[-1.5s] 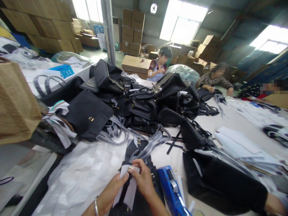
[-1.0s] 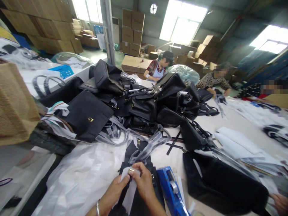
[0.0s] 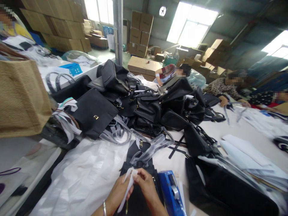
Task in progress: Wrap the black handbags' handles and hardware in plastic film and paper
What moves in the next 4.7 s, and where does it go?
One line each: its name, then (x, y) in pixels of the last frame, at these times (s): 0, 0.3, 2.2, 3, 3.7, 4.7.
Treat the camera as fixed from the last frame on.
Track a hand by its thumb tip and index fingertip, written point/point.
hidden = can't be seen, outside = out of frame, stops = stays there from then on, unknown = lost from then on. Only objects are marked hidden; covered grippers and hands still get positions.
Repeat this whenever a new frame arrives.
black handbag with buckle straps and gold zipper: (140, 192) (141, 192) (144, 168) (143, 186) (149, 188) (154, 196)
white wrapping paper sheet: (128, 186) (130, 186) (138, 179) (143, 183) (138, 185) (140, 191)
left hand: (133, 173)/(135, 184) (132, 173)/(137, 180) (148, 169)/(147, 175) (138, 190)/(144, 189) (144, 184)/(142, 184) (148, 187)/(143, 185)
right hand: (135, 176)/(133, 176) (135, 176)/(136, 176) (141, 183)/(139, 177) (145, 182)/(143, 177) (177, 198)/(173, 193) outside

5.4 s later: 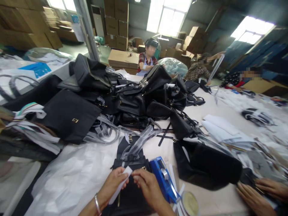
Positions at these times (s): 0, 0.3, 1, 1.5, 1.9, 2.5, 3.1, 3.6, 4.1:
black handbag with buckle straps and gold zipper: (131, 186) (129, 185) (130, 176) (131, 184) (129, 187) (128, 184) (133, 183) (141, 178) hidden
white wrapping paper sheet: (122, 183) (119, 183) (115, 181) (122, 173) (116, 181) (115, 182) (116, 178) hidden hidden
left hand: (129, 173)/(129, 176) (127, 172)/(128, 175) (122, 168)/(124, 169) (127, 169)/(126, 164) (116, 175)/(121, 180) (114, 175)/(121, 179) (119, 176)/(121, 175) unknown
right hand: (138, 177)/(133, 178) (131, 172)/(126, 174) (125, 167)/(123, 164) (124, 164)/(123, 167) (126, 165)/(125, 166) (118, 182)/(118, 178) (118, 181)/(118, 178) (130, 201)/(130, 185) (179, 194)/(178, 197)

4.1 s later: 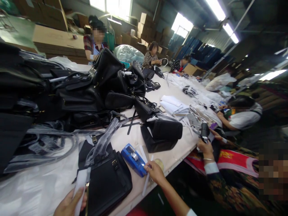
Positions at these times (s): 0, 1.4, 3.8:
black handbag with buckle straps and gold zipper: hidden (90, 191) (92, 182)
right hand: (146, 167)/(146, 169) (80, 194)/(73, 200) (79, 198)/(74, 194)

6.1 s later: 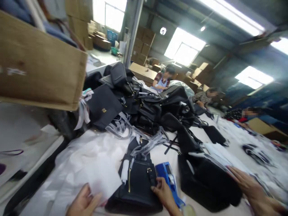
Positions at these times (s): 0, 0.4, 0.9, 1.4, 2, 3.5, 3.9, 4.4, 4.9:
black handbag with buckle straps and gold zipper: (137, 183) (147, 192) (151, 186) (153, 172) (157, 172) stops
white wrapping paper sheet: (103, 178) (150, 173) (153, 173) (160, 169) (166, 174) (169, 180) stops
left hand: (102, 189)/(100, 181) (145, 176)/(147, 172) (155, 172)/(153, 170) (160, 172)/(158, 166) (170, 179)/(169, 174) (173, 173)/(170, 171) (174, 174)/(172, 172) (173, 171)/(172, 172) (175, 170)/(174, 176)
right hand: (154, 187)/(156, 181) (165, 190)/(163, 187) (164, 181)/(163, 178) (169, 183)/(166, 177) (173, 179)/(172, 169) (172, 169)/(171, 168) (172, 169)/(171, 166) (182, 173)/(173, 169) (175, 170)/(169, 173)

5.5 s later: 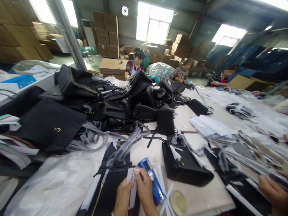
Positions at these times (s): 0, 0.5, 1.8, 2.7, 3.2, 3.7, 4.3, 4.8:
black handbag with buckle straps and gold zipper: (115, 187) (114, 186) (116, 183) (118, 187) (118, 187) (117, 185) (118, 183) (116, 180)
white wrapping paper sheet: (132, 186) (135, 181) (139, 181) (134, 190) (134, 191) (133, 190) (132, 189) (128, 187)
left hand: (135, 179)/(135, 174) (136, 184)/(137, 180) (139, 185)/(142, 175) (140, 180)/(139, 187) (139, 180)/(139, 184) (139, 178)/(138, 185) (137, 177)/(138, 181) (134, 176)/(137, 179)
right hand: (137, 173)/(135, 175) (138, 173)/(138, 176) (142, 169)/(143, 175) (164, 193)/(163, 196) (170, 205)/(170, 212) (161, 190)/(158, 192) (141, 177)/(141, 168) (138, 174)/(136, 172)

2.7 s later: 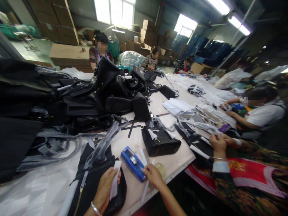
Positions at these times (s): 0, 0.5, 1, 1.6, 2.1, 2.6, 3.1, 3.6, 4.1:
black handbag with buckle straps and gold zipper: (97, 183) (97, 183) (96, 182) (96, 179) (95, 178) (94, 186) (91, 192) (88, 197) (92, 193)
white wrapping paper sheet: (115, 179) (115, 179) (114, 179) (113, 179) (109, 179) (114, 177) (112, 181) (112, 181) (113, 179)
left hand: (119, 168)/(119, 174) (119, 168)/(120, 172) (118, 167)/(118, 173) (116, 166)/(119, 169) (113, 167)/(117, 168) (118, 168)/(120, 168) (111, 177)/(118, 181) (111, 182)/(118, 178) (117, 177)/(118, 180)
right hand: (145, 170)/(145, 172) (151, 176)/(151, 182) (140, 168)/(137, 171) (121, 165)/(120, 157) (118, 163)/(117, 162) (116, 165)/(116, 163) (122, 163)/(121, 165) (116, 182)/(116, 182) (120, 198)/(119, 180)

